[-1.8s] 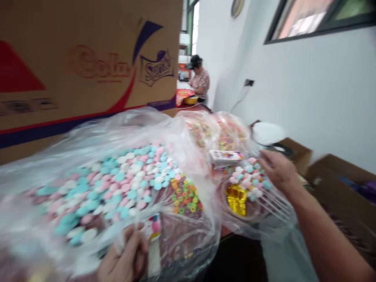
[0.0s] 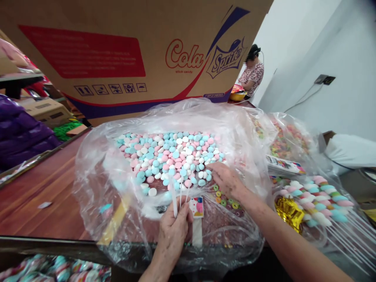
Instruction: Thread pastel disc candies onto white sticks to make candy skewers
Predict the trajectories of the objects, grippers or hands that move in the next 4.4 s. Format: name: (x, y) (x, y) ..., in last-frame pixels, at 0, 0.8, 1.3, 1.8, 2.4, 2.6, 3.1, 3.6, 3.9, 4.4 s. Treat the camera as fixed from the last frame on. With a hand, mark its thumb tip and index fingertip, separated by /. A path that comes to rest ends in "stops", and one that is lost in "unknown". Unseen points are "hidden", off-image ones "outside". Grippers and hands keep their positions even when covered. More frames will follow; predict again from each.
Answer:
bunch of white sticks: (179, 201) (181, 199) (182, 199) (183, 199) (184, 199) (183, 199) (190, 198) stops
blue disc candies: hidden hidden hidden hidden (204, 186) (203, 187) (211, 177) (212, 174) (210, 175) (203, 179)
left hand: (190, 202)/(190, 201) (191, 203)/(192, 206) (190, 203)/(192, 206) (191, 203)/(193, 207) (191, 204)/(193, 207) (192, 204)/(193, 210) (195, 205)/(197, 213) (196, 206)/(197, 219) (197, 206)/(199, 217) (195, 206)/(197, 214)
right hand: (214, 174)/(205, 172) (207, 183)/(205, 185) (214, 179)/(211, 178) (210, 187)/(204, 190) (209, 186)/(204, 186) (207, 189)/(203, 189) (212, 179)/(212, 176) (214, 175)/(215, 172) (212, 177)/(211, 172) (208, 183)/(203, 177)

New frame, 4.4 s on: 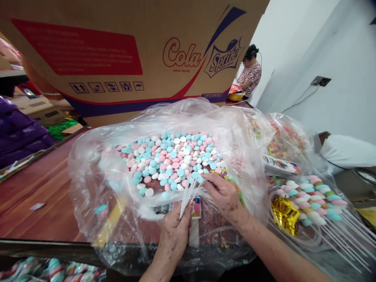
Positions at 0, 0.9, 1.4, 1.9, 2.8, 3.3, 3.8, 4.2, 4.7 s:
blue disc candies: (200, 179) (191, 196) (197, 199) (197, 199) (190, 196) (189, 196) (190, 196) (190, 196) (194, 198)
orange ring candy: hidden hidden (207, 175) (205, 179) (193, 188) (193, 189) (193, 188) (193, 188) (198, 190)
right hand: (205, 183)/(200, 177) (218, 178)/(215, 181) (209, 178)/(207, 175) (210, 181)/(204, 179) (205, 177)/(203, 175) (210, 177)/(205, 177) (206, 182)/(202, 184) (209, 183)/(204, 177) (206, 173)/(208, 170)

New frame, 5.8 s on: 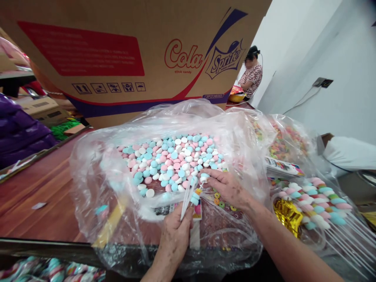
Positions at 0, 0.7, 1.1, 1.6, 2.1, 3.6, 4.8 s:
white and blue disc candies: (204, 178) (199, 184) (195, 188) (195, 185) (195, 185) (201, 188) (195, 186)
left hand: (193, 206)/(195, 214) (191, 208)/(195, 212) (191, 207)/(194, 208) (190, 206)/(193, 214) (191, 206)/(193, 214) (192, 209)/(196, 217) (190, 207)/(189, 224)
right hand: (208, 180)/(199, 172) (205, 187)/(194, 176) (203, 191)/(192, 178) (217, 179)/(215, 179) (217, 183)/(214, 185) (208, 187)/(200, 178) (204, 170)/(199, 167)

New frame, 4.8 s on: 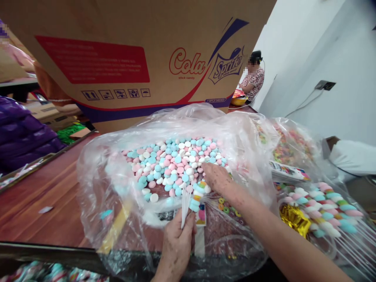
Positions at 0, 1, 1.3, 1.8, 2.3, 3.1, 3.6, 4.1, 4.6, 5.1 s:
bunch of white sticks: (185, 208) (179, 206) (180, 207) (180, 206) (182, 206) (184, 205) (193, 206) stops
pastel candy skewer: (197, 197) (192, 194) (193, 195) (193, 194) (194, 195) (196, 195) (205, 197) stops
white and blue disc candies: (199, 191) (194, 188) (194, 189) (195, 188) (196, 189) (198, 189) (206, 193) stops
yellow-green ring candy: (203, 185) (197, 181) (197, 181) (197, 181) (199, 182) (201, 182) (210, 187) (208, 185) (207, 187) (210, 189)
pink disc candies: hidden hidden (218, 179) (219, 177) hidden hidden (214, 177) (212, 179) (209, 182) (213, 183)
left hand: (195, 212)/(194, 230) (193, 209)/(191, 227) (192, 210)/(192, 226) (194, 211)/(193, 221) unknown
right hand: (208, 175)/(202, 171) (202, 171)/(196, 169) (216, 180)/(212, 178) (221, 180)/(216, 180) (219, 187)/(216, 190) (220, 187)/(216, 190) (214, 176)/(216, 175) (212, 180)/(210, 177) (210, 184)/(202, 176) (211, 182)/(207, 180)

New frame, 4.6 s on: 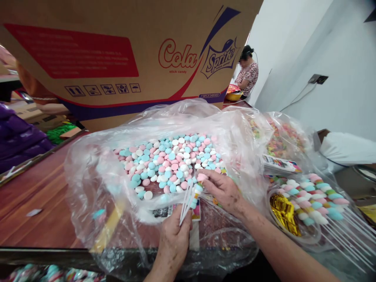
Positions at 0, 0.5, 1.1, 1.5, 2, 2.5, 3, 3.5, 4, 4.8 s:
pastel candy skewer: (197, 190) (199, 192) (197, 191) (197, 191) (200, 190) (198, 190) (198, 192) (196, 195) (195, 193) (274, 168)
white and blue disc candies: (199, 189) (200, 190) (197, 190) (198, 190) (200, 189) (198, 190) (198, 191) (197, 192) (219, 186) (275, 171)
pink disc candies: (202, 178) (206, 179) (203, 178) (205, 179) (207, 175) (204, 179) (203, 183) (201, 185) (200, 182) (277, 157)
left hand: (190, 212)/(194, 215) (191, 212)/(195, 217) (190, 211)/(193, 216) (189, 211)/(191, 222) (192, 211)/(195, 217) (191, 211)/(193, 221) (189, 210)/(193, 214) (189, 209)/(192, 213) unknown
right hand: (203, 180)/(195, 173) (204, 177)/(200, 176) (205, 179)/(198, 175) (204, 181)/(201, 174) (206, 174)/(207, 171) (209, 181)/(201, 174) (210, 186)/(199, 177) (208, 192)/(197, 179) (203, 191)/(200, 169) (273, 176)/(265, 158)

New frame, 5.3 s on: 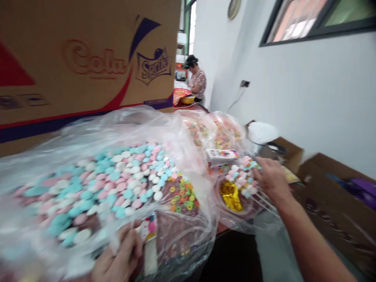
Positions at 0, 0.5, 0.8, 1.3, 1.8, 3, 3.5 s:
bunch of white sticks: (112, 233) (120, 235) (120, 233) (123, 232) (125, 231) hidden (142, 225)
left hand: (140, 228)/(142, 227) (134, 233)/(138, 234) (132, 232)/(138, 242) (134, 233)/(139, 251) (134, 233)/(140, 245) unknown
right hand: (255, 167)/(252, 162) (165, 192)/(159, 197) (156, 198)/(152, 194) (162, 194)/(159, 193) (167, 196)/(163, 198) (163, 192)/(163, 190) (155, 192)/(156, 189)

